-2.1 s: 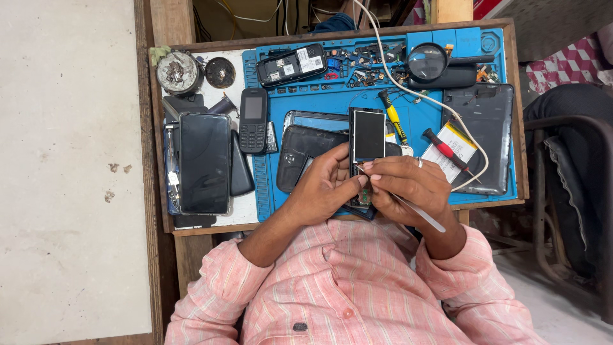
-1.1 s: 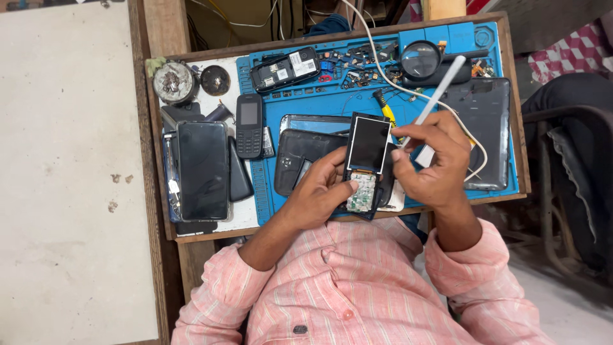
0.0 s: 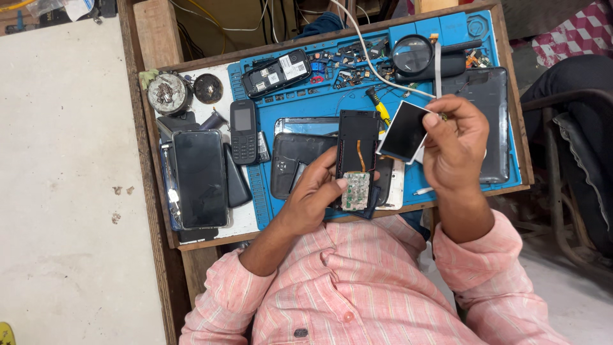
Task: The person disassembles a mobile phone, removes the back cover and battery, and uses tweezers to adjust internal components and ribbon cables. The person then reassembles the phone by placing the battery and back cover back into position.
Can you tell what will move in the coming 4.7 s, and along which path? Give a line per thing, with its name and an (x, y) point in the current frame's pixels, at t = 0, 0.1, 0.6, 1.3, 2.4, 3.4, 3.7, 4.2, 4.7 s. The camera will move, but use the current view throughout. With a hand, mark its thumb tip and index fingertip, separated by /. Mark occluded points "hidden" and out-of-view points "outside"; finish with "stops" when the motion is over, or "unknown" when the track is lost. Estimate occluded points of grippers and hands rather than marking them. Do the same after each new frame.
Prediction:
small white-edged LCD screen: (404, 132) (402, 134) (391, 143) (375, 156) hidden hidden hidden hidden hidden
metal tweezers: (438, 84) (434, 86) (376, 116) (424, 95) (409, 176) (405, 177) (403, 177) (404, 189) (398, 191)
left hand: (344, 182)/(362, 149) (341, 182)/(363, 150) (341, 186)/(363, 155) (352, 185)/(356, 146) (356, 190)/(354, 144) (354, 192)/(356, 149) (349, 190)/(356, 150) (341, 167)/(354, 153) (346, 172)/(355, 150)
right hand: (427, 119)/(430, 111) (416, 116)/(420, 112) (386, 145)/(384, 134) (444, 120)/(437, 91) (368, 176)/(377, 170) (357, 179)/(370, 172) (357, 181)/(370, 174) (354, 186)/(363, 181) (355, 172)/(366, 166)

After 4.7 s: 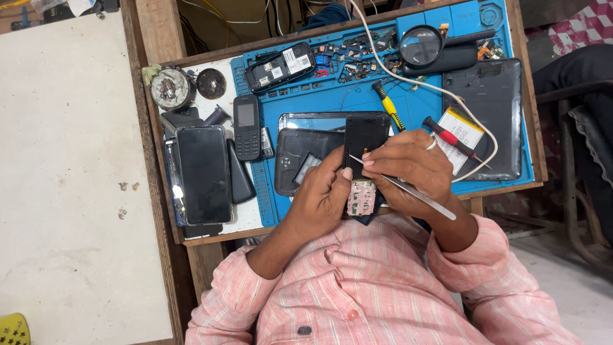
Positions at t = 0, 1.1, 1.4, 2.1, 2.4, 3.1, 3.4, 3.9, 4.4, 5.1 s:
left hand: (349, 168)/(359, 144) (351, 171)/(362, 153) stops

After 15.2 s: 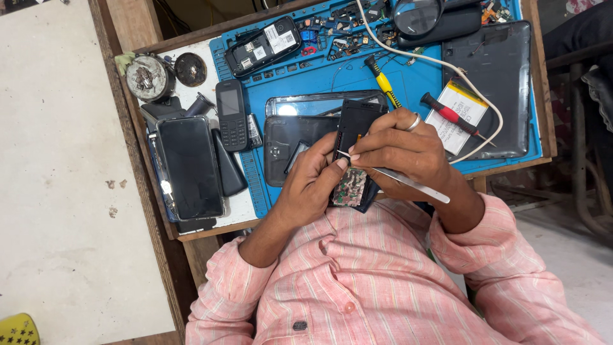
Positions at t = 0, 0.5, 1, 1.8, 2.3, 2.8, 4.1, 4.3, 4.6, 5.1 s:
left hand: (344, 160)/(358, 141) (344, 159)/(358, 142) (344, 160)/(359, 140) (342, 166)/(358, 140) (334, 163)/(356, 140) (337, 167)/(356, 137) (339, 176)/(362, 141) (338, 176)/(361, 141) (337, 176)/(360, 143) (332, 158)/(352, 138)

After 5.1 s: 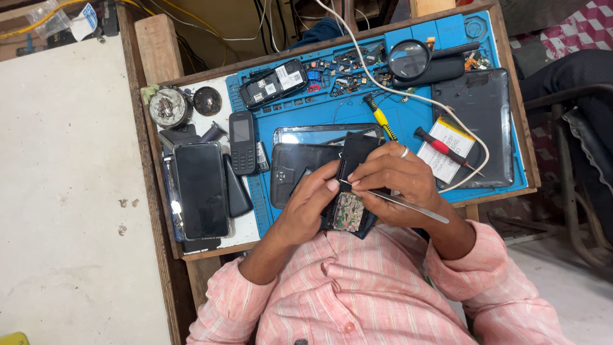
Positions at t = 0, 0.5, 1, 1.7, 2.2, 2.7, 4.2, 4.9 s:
left hand: (333, 183)/(351, 166) (338, 191)/(357, 169) (335, 190)/(354, 173) (338, 189)/(356, 181) (339, 190)/(357, 179) (339, 189)/(357, 181) (340, 184)/(353, 181) (339, 183)/(351, 184)

